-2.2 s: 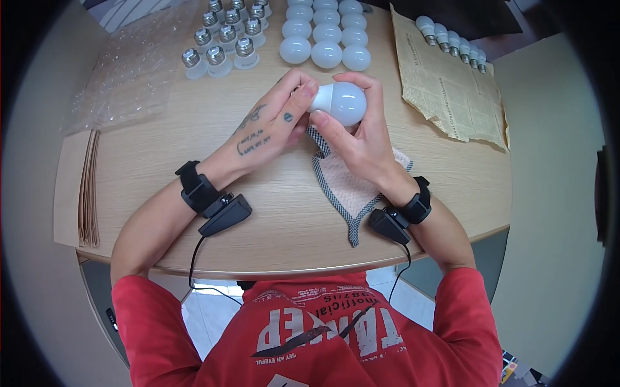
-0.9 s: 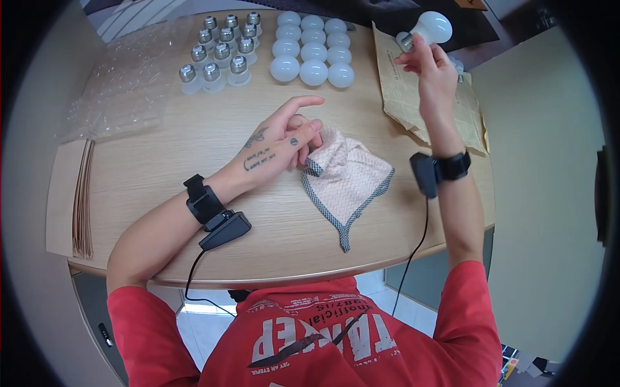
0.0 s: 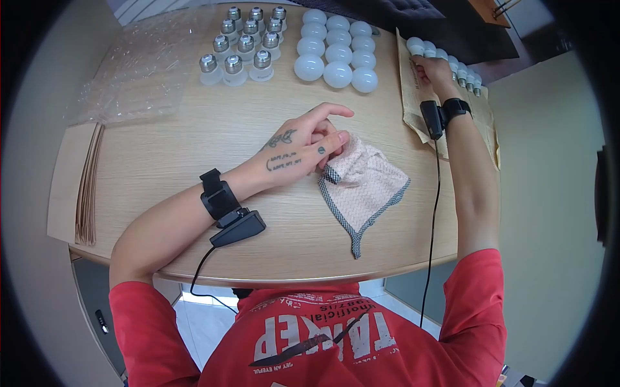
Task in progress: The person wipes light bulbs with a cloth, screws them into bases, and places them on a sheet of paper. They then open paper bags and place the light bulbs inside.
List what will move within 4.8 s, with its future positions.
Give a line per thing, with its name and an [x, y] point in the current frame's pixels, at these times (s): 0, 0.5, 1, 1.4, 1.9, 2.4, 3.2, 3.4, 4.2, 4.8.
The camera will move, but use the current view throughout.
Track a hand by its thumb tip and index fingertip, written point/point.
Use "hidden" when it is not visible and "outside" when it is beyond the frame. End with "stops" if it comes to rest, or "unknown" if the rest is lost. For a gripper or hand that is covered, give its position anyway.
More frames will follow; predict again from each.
pink cloth with checkered trim: [362, 186] [362, 186] [362, 186] [362, 186] [348, 165] [394, 153] [395, 152] [396, 151] [393, 157] [389, 170]
white bulb dome: [309, 67] [309, 67] [309, 67] [309, 67] [309, 67] [313, 69] [317, 101] [316, 103] [362, 138] hidden
left hand: [344, 137]/[351, 118] [343, 138]/[351, 118] [343, 137]/[350, 118] [332, 119]/[339, 107] [320, 100]/[317, 81] [315, 93]/[313, 57] [324, 113]/[317, 86] [322, 115]/[316, 86] [359, 156]/[375, 116] [372, 158]/[393, 123]
right hand: [413, 57]/[417, 67] [410, 54]/[416, 64] [416, 40]/[430, 41] [356, 171]/[373, 167] [352, 180]/[356, 171] [420, 130]/[404, 124] [434, 131]/[402, 118] [433, 130]/[401, 118] [382, 147]/[381, 118] [371, 165]/[376, 124]

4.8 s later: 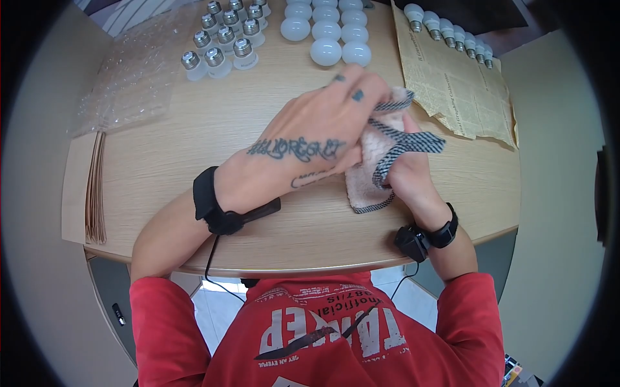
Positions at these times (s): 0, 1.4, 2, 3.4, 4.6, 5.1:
pink cloth with checkered trim: [382, 150] [399, 150] [400, 170] [377, 160] [396, 113] [370, 140]
white bulb dome: hidden [389, 136] [392, 144] [366, 103] [355, 77] [355, 85]
left hand: [363, 138]/[379, 96] [382, 161]/[383, 150] [386, 173]/[385, 154] [366, 125]/[362, 111] [352, 75]/[348, 86] [360, 86]/[351, 94]
right hand: [365, 146]/[366, 100] [399, 117]/[377, 109] [403, 117]/[370, 115] [399, 105]/[378, 106] [414, 106]/[416, 104] [382, 113]/[408, 98]

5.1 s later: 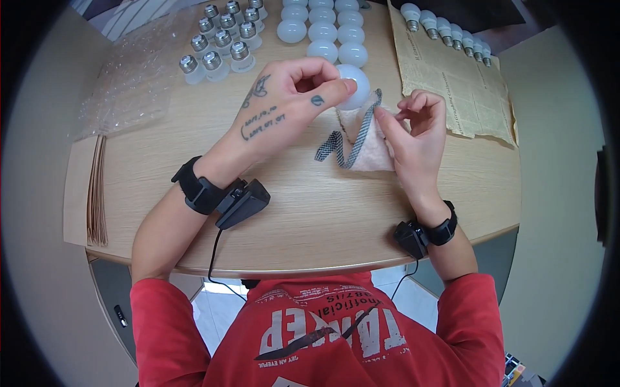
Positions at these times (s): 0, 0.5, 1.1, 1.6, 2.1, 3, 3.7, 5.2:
pink cloth with checkered trim: [366, 140] [362, 167] stops
white bulb dome: [350, 86] [361, 115] [358, 116] [358, 116] [358, 116] [368, 117] [376, 125] [389, 93]
white bulb base with metal screw cap: [241, 57] [241, 57] [244, 61] [246, 63] [270, 64] [345, 105] [354, 115] [368, 103]
left hand: [354, 87]/[345, 95] [363, 124]/[355, 122] [254, 57]/[244, 34] [247, 62]/[247, 43] [274, 62]/[268, 46] [340, 100]/[329, 89] [354, 99]/[346, 105] [361, 107]/[367, 88]
right hand: [378, 113]/[404, 98] [341, 138]/[352, 88] [342, 134]/[351, 93] unknown

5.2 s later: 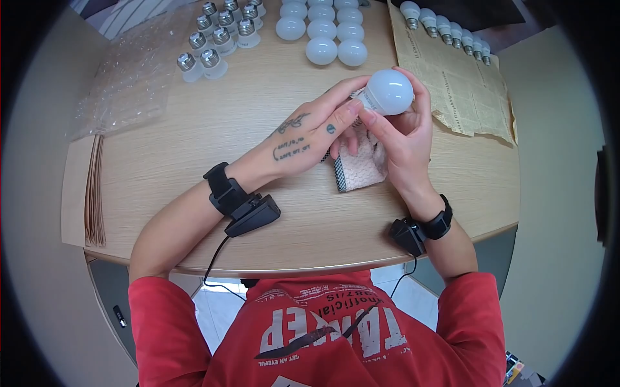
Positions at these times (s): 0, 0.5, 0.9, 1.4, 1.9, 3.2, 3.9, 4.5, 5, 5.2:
pink cloth with checkered trim: [362, 163] [362, 163] [362, 163] [362, 163] [362, 163] [362, 163] [358, 134] [393, 108] [404, 105] [412, 94]
white bulb dome: [391, 91] [408, 69] [493, 53] [493, 72] [489, 65] stops
white bulb dome: [322, 50] [322, 50] [322, 50] [322, 50] [322, 50] [322, 50] [322, 50] [324, 56] [368, 47] [373, 72]
white bulb base with metal screw cap: [369, 101] [391, 95] [484, 68] [495, 82] [491, 75] stops
left hand: [362, 105]/[367, 85] [355, 103]/[360, 86] [355, 107]/[362, 90] [357, 114]/[363, 95] [355, 117]/[364, 96] [317, 72]/[314, 66] [326, 65]/[316, 32] [333, 71]/[315, 47] [371, 69]/[352, 28] [371, 95]/[362, 54]
right hand: [366, 112]/[395, 70] [393, 90]/[396, 70] [488, 63]/[474, 69] [491, 84]/[492, 90] [488, 81]/[490, 85] [341, 151]/[368, 144] [366, 129]/[368, 127] [446, 91]/[422, 74] [454, 94]/[430, 72] [460, 99]/[436, 71]

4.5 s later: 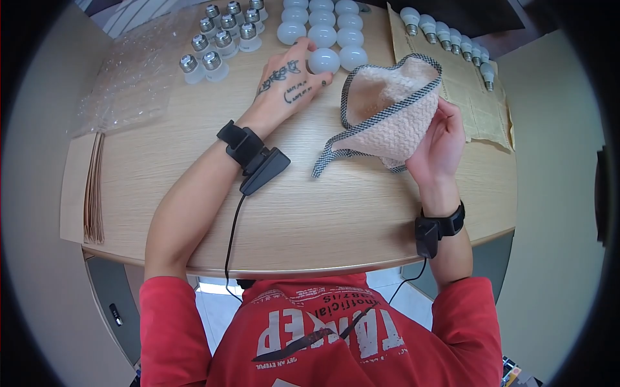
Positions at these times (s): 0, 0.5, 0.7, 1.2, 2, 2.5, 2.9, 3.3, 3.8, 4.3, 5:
pink cloth with checkered trim: [389, 114] [401, 111] [409, 100] [392, 124] [397, 145] [386, 153] [391, 152] [382, 157] [381, 157] [381, 152] [378, 147]
white bulb dome: [324, 61] [366, 53] [371, 78] [380, 101] [410, 110] [405, 117] [400, 121] [400, 115] [399, 108] [398, 101] [393, 115]
left hand: [332, 76]/[315, 52] [369, 75]/[351, 35] [368, 100]/[360, 61] [373, 123]/[381, 80] [400, 129]/[392, 119] [395, 126]/[386, 127] [396, 138]/[388, 130] [395, 129]/[391, 122] [394, 137]/[395, 123] [391, 125]/[393, 115] [395, 102]/[391, 116]
right hand: [443, 97]/[419, 80] [451, 100]/[427, 78] [456, 106]/[433, 78] [410, 96]/[388, 74] [428, 99]/[410, 96] [394, 102]/[380, 98] [404, 101]/[388, 102] [398, 100]/[381, 98] [396, 102]/[383, 94] [413, 93]/[388, 79] [370, 120]/[385, 89]

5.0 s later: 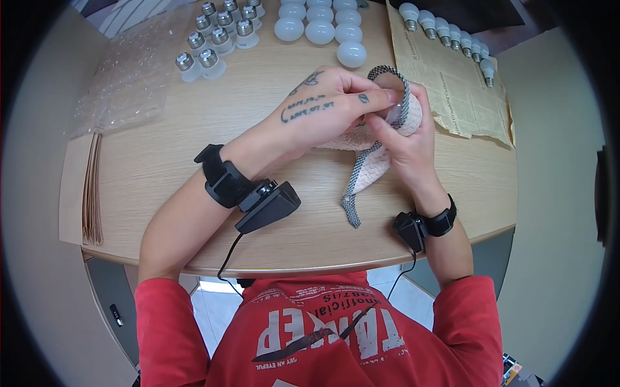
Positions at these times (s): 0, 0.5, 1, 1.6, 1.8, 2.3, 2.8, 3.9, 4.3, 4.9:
pink cloth with checkered trim: [378, 143] [389, 141] [373, 145] [363, 163] stops
white bulb dome: [392, 110] [403, 110] [382, 82] [377, 102] [378, 110] [380, 111] [384, 113] [387, 112] [387, 113] [392, 118]
white bulb base with metal screw cap: [211, 63] [211, 63] [211, 63] [211, 63] [211, 63] [213, 65] [214, 66] [361, 88] [364, 99] [371, 110]
left hand: [395, 97]/[391, 111] [404, 110]/[397, 129] [384, 68]/[381, 84] [387, 105]/[375, 111] [382, 110]/[370, 117] [294, 56]/[264, 49] [218, 55]/[211, 39] [356, 80]/[346, 83] [365, 82]/[355, 88] [374, 95]/[358, 107]
right hand: [370, 116]/[384, 84] [416, 92]/[392, 89] [381, 107]/[383, 91] [356, 125]/[375, 73] [355, 126]/[364, 87] [360, 122]/[367, 90] [360, 116]/[369, 91] [361, 117]/[376, 82] [355, 121]/[373, 77] [352, 123]/[375, 97]

